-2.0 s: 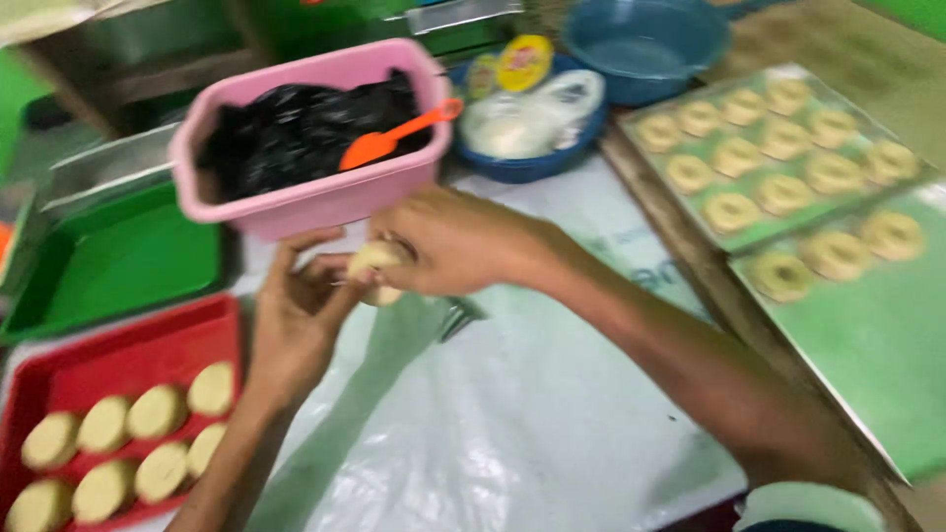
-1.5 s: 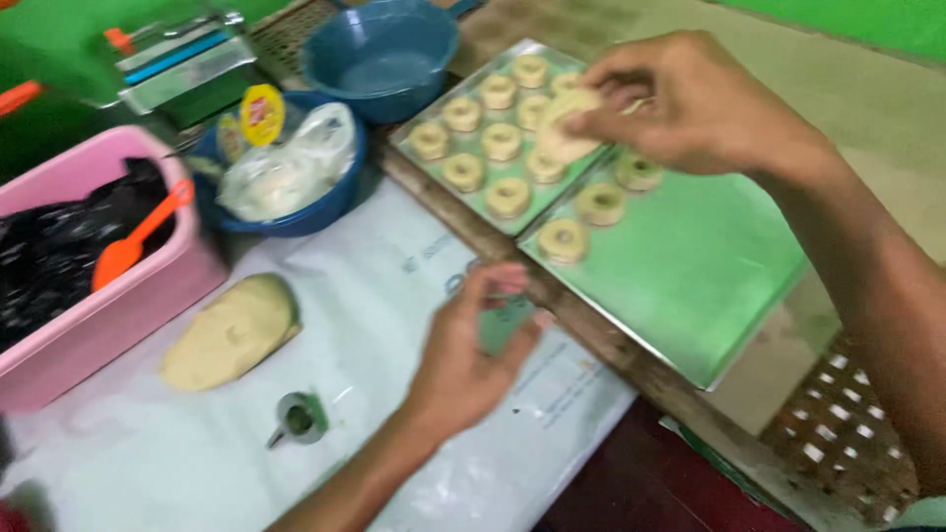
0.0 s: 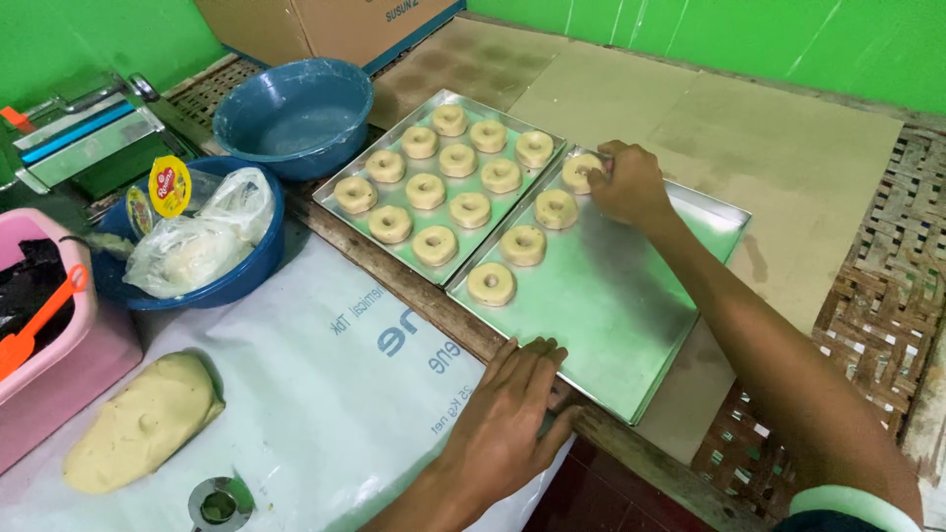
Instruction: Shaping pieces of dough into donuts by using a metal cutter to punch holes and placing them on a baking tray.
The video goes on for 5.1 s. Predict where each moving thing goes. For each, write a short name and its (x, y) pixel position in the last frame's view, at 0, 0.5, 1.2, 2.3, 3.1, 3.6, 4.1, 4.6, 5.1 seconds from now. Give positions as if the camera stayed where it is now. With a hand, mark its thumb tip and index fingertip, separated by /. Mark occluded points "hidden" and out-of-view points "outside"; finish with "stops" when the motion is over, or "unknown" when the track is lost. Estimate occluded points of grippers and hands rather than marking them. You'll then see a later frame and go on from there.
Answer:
metal cone cutter: (219, 505) (219, 505) (219, 505) hidden hidden hidden (215, 486) (143, 494) (86, 520)
left hand: (572, 411)/(562, 354) (539, 443)/(536, 366) outside outside outside outside outside outside outside
right hand: (594, 174)/(602, 152) (599, 177)/(608, 161) (183, 415)/(147, 403) outside outside outside outside/(157, 507) outside/(66, 523) outside

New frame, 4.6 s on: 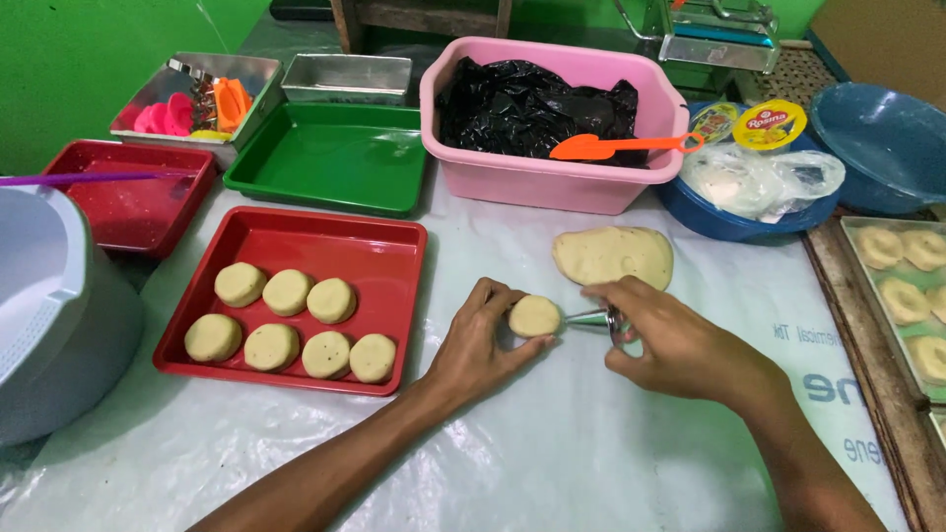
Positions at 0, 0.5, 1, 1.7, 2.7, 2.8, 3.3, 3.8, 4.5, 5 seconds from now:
metal cone cutter: (599, 319) (583, 305) (564, 317) (548, 327) (544, 326) (545, 326) (542, 327) (544, 329) stops
round dough piece: (534, 316) (544, 335) stops
left hand: (544, 343)/(529, 301) (553, 363)/(544, 314) (547, 363)/(542, 316) (543, 363)/(534, 323) (548, 366)/(534, 327) (548, 366)/(534, 327) (546, 362)/(534, 322) (547, 366)/(537, 316) (549, 364)/(528, 319) (550, 360)/(528, 325)
right hand: (621, 354)/(597, 301) (598, 335)/(574, 277) (586, 344)/(548, 298) (577, 350)/(536, 321) (567, 350)/(532, 321) (569, 346)/(531, 321) (544, 356)/(545, 320) (537, 336)/(556, 306) (559, 359)/(556, 326) (541, 355)/(553, 298)

